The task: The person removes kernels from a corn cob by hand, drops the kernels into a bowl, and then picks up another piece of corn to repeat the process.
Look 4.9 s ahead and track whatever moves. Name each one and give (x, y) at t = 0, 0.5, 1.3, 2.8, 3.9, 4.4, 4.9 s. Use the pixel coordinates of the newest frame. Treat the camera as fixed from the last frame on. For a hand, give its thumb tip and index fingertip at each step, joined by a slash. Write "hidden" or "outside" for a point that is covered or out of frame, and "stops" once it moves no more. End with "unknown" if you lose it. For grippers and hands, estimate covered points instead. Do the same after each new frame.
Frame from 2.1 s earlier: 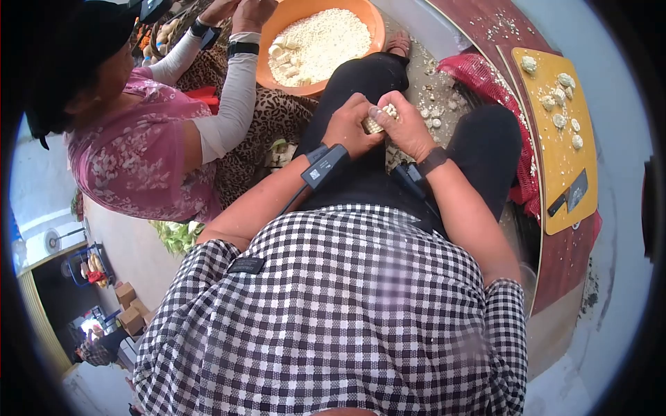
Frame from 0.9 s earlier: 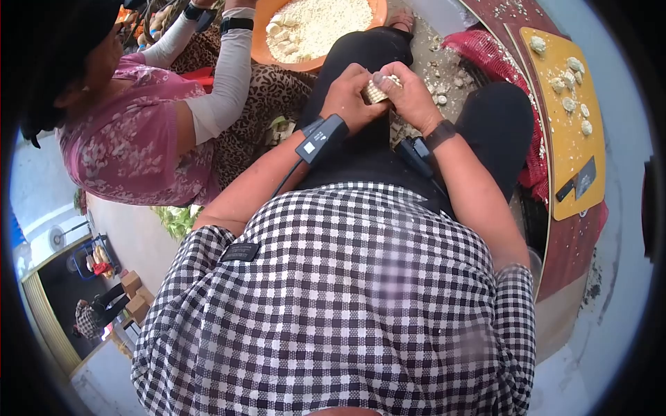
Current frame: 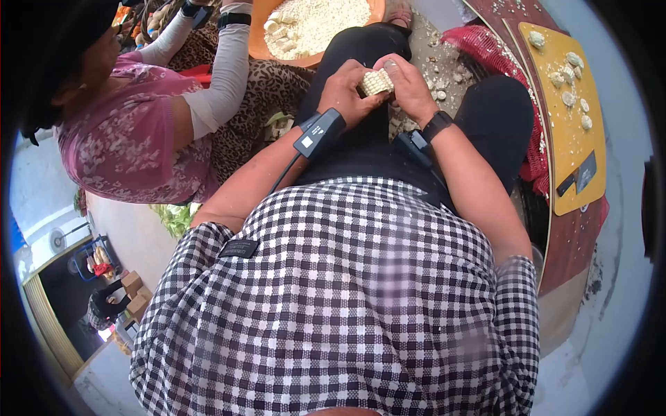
short piece of white corn cob: (377, 82) (374, 78) (377, 80) (365, 66) (381, 77) (374, 78) (373, 81)
left hand: (383, 94)/(376, 77) (384, 91)/(374, 76) (386, 91)/(378, 75) (377, 78)/(373, 61) (392, 92)/(383, 72) (384, 89)/(373, 76) (386, 95)/(375, 77)
right hand: (388, 63)/(376, 72) (377, 63)/(375, 70) (384, 58)/(378, 68) (401, 21)/(394, 24) (393, 68)/(392, 73) (383, 69)/(382, 74) (380, 71)/(378, 76)

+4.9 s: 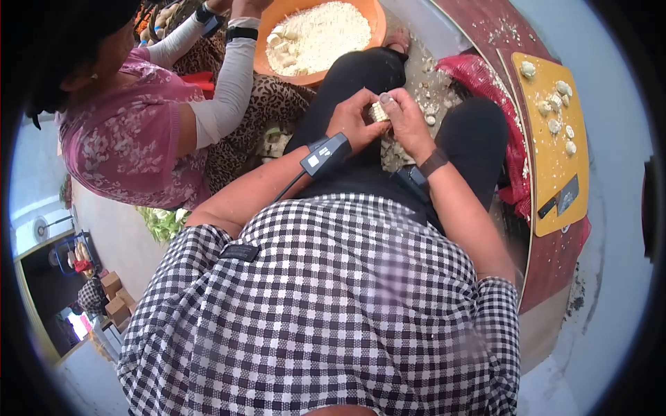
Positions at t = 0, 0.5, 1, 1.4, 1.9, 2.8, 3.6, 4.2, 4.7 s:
right hand: (386, 102)/(384, 105) (390, 92)/(381, 100) (390, 96)/(386, 101) (398, 97)/(391, 104) (393, 97)/(390, 99) (392, 94)/(386, 103) (396, 93)/(388, 96) (397, 94)/(387, 97) (402, 88)/(391, 103)

